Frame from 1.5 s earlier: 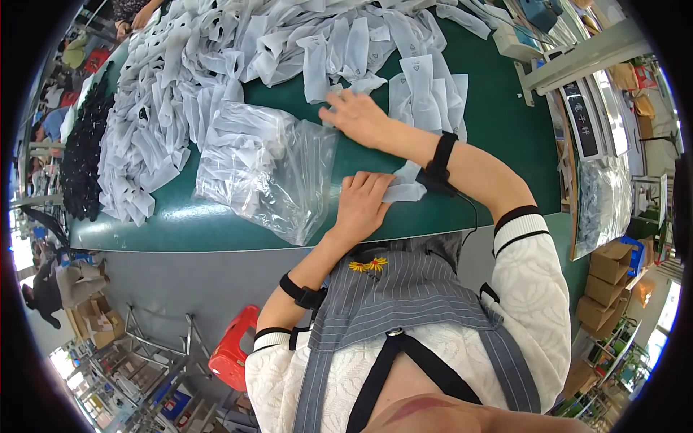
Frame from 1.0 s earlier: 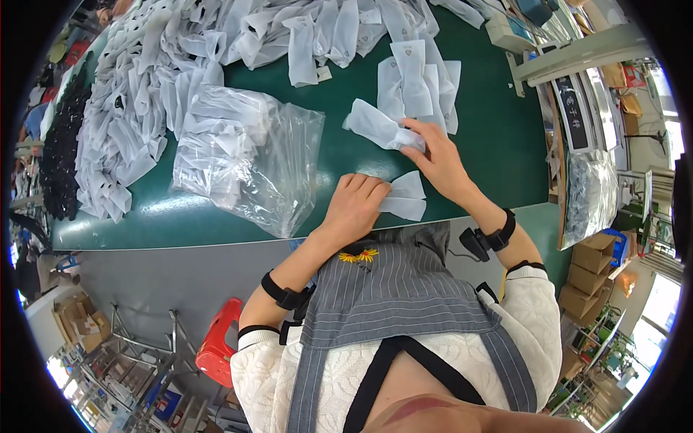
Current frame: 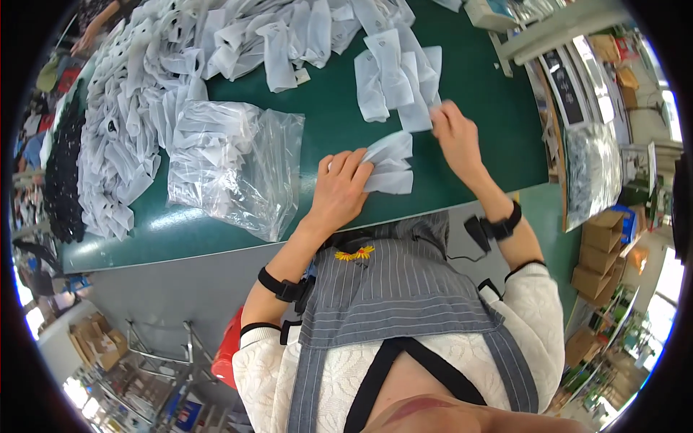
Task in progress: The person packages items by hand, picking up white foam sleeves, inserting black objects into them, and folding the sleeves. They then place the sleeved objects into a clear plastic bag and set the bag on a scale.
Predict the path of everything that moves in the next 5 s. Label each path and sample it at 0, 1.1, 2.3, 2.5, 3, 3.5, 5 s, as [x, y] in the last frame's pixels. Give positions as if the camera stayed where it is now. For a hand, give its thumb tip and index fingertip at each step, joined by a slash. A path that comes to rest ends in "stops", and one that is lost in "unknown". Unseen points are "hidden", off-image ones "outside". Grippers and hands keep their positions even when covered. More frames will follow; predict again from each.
bundle of white foam sleeves: [384, 168] [386, 178] [356, 146] [357, 141] [249, 162] [241, 139] hidden
left hand: [364, 189]/[371, 164] [365, 204]/[373, 164] [381, 211]/[362, 169] [347, 201]/[344, 165] [274, 202]/[272, 187] [292, 222]/[297, 201] [400, 171]/[401, 156]
right hand: [415, 115]/[422, 117] [382, 89]/[387, 81] [369, 175]/[380, 122] [373, 171]/[376, 116] [277, 201]/[270, 143] [269, 158]/[260, 121] [430, 151]/[432, 150]

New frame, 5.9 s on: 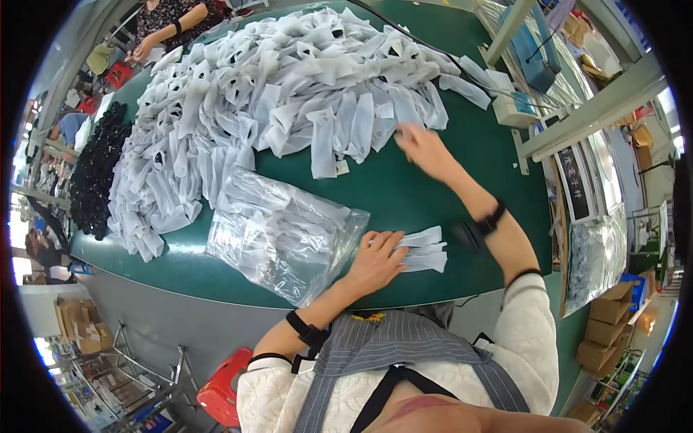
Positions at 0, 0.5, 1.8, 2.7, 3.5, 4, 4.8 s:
clear plastic bag of sleeved items: [281, 235] [281, 235] [281, 235] [281, 235] [285, 232] [291, 229] [297, 237]
bundle of white foam sleeves: [416, 251] [421, 256] [424, 276] [399, 237] [274, 253] hidden hidden
left hand: [403, 268]/[404, 251] [410, 272]/[412, 255] [410, 290]/[418, 257] [382, 286]/[382, 255] [320, 289]/[324, 280] [320, 283]/[322, 264] [403, 219]/[409, 184]
right hand: [398, 144]/[398, 134] [382, 129]/[386, 132] [439, 235]/[428, 217] [407, 267]/[413, 223] [289, 276]/[281, 250] [411, 105]/[424, 84] [422, 225]/[437, 195]

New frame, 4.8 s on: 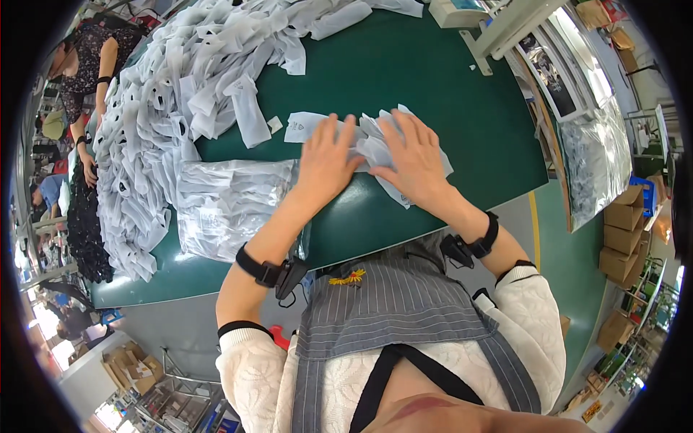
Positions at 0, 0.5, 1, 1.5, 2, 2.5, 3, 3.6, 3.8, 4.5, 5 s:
bundle of white foam sleeves: hidden [382, 192] [386, 208] [387, 206] [383, 211] [379, 203] [385, 211] [383, 217] [383, 205] [350, 183] [263, 197]
white foam sleeve: [312, 128] [326, 130] [326, 130] [319, 124] [331, 129] [383, 191] hidden hidden hidden hidden hidden
left hand: [358, 158]/[351, 120] [376, 212]/[362, 182] [374, 216]/[372, 208] [377, 218]/[371, 196] [373, 225]/[372, 202] [373, 224]/[372, 202] [379, 231]/[381, 198] [383, 241]/[372, 201] [381, 227]/[364, 191] [352, 238]/[340, 202] [283, 224]/[282, 212]
right hand: [380, 159]/[385, 123] [397, 188]/[403, 182] [400, 180]/[399, 168] [359, 133]/[356, 125] [363, 140]/[360, 129] [407, 172]/[405, 163] [416, 191]/[410, 184] [393, 184]/[385, 169] [404, 199]/[396, 186] [371, 210]/[366, 161] [289, 227]/[267, 190]

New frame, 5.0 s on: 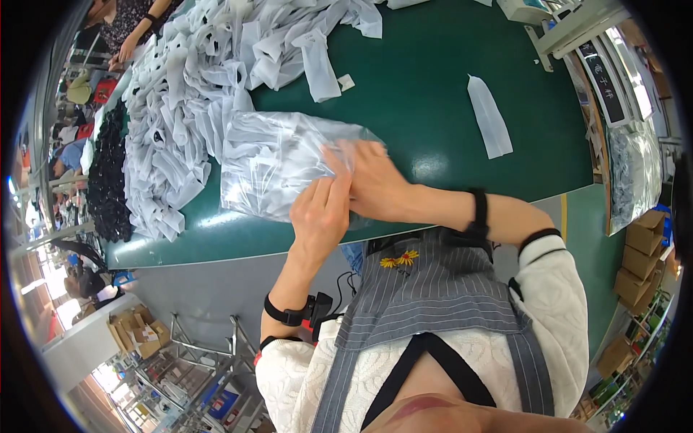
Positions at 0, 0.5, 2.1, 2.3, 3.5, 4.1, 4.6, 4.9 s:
clear plastic bag of sleeved items: [292, 166] [303, 154] [297, 164] stops
bundle of white foam sleeves: [319, 157] [319, 143] hidden hidden hidden hidden hidden hidden
bundle of white foam sleeves: hidden hidden hidden hidden [463, 180] [458, 175] [453, 184] [447, 178]
white foam sleeve: [489, 117] [489, 117] [437, 162] [445, 187] hidden hidden hidden hidden
white foam sleeve: hidden hidden [462, 89] [460, 94] [477, 98] [454, 160] hidden hidden
left hand: [342, 186]/[344, 172] [355, 195]/[354, 173] [417, 177]/[423, 153] [420, 193]/[433, 174] [444, 189]/[454, 169] [441, 190]/[446, 171] [442, 202]/[446, 172] [437, 203]/[443, 172]
right hand: [343, 193]/[326, 149] [347, 176]/[336, 147] [415, 72]/[415, 55] [471, 111]/[477, 94] [503, 96]/[499, 99] [437, 133]/[443, 126] [464, 139]/[459, 135] [466, 154]/[460, 154]

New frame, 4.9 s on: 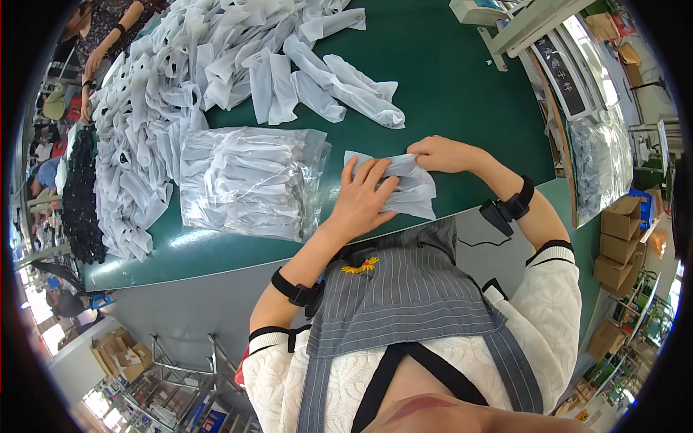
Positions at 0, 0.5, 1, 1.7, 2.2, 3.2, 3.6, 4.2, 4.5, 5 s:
bundle of white foam sleeves: [401, 186] [406, 182] [403, 185] [395, 158] [384, 173] [301, 204] [317, 197] [273, 207] [263, 206] [262, 210]
left hand: [392, 211]/[395, 181] [394, 208]/[395, 170] [395, 213]/[401, 172] [408, 220]/[390, 179] [387, 198]/[378, 155] [292, 226]/[264, 209] [301, 199]/[268, 183] [297, 225]/[285, 206] [299, 230]/[290, 209] [310, 233]/[307, 214]
right hand: [419, 162]/[414, 162] [353, 82]/[358, 71] [421, 151]/[428, 150] [405, 199]/[420, 160] [403, 206]/[395, 157] [337, 218]/[300, 179] [353, 213]/[309, 179] [307, 225]/[279, 194] [290, 224]/[263, 195] [287, 226]/[285, 203]

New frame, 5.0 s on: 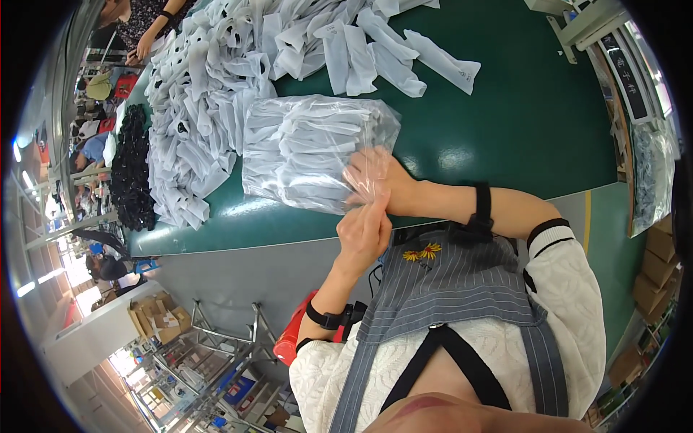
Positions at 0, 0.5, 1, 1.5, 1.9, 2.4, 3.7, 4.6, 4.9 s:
clear plastic bag of sleeved items: [316, 152] [302, 155] [315, 148] [314, 150] [311, 164] [318, 161] [657, 152] [657, 174] [656, 163]
left hand: [381, 208]/[382, 188] [372, 118]/[369, 106] [352, 178]/[358, 184] [362, 201]/[379, 203] [374, 218]/[391, 231] [379, 212]/[398, 233] [642, 122]/[629, 119] [659, 176]/[648, 153] unknown
right hand: [355, 200]/[355, 176] [383, 152]/[374, 137] [374, 166]/[376, 160] [361, 192]/[358, 198] [365, 193]/[361, 192] [403, 135]/[399, 114] unknown

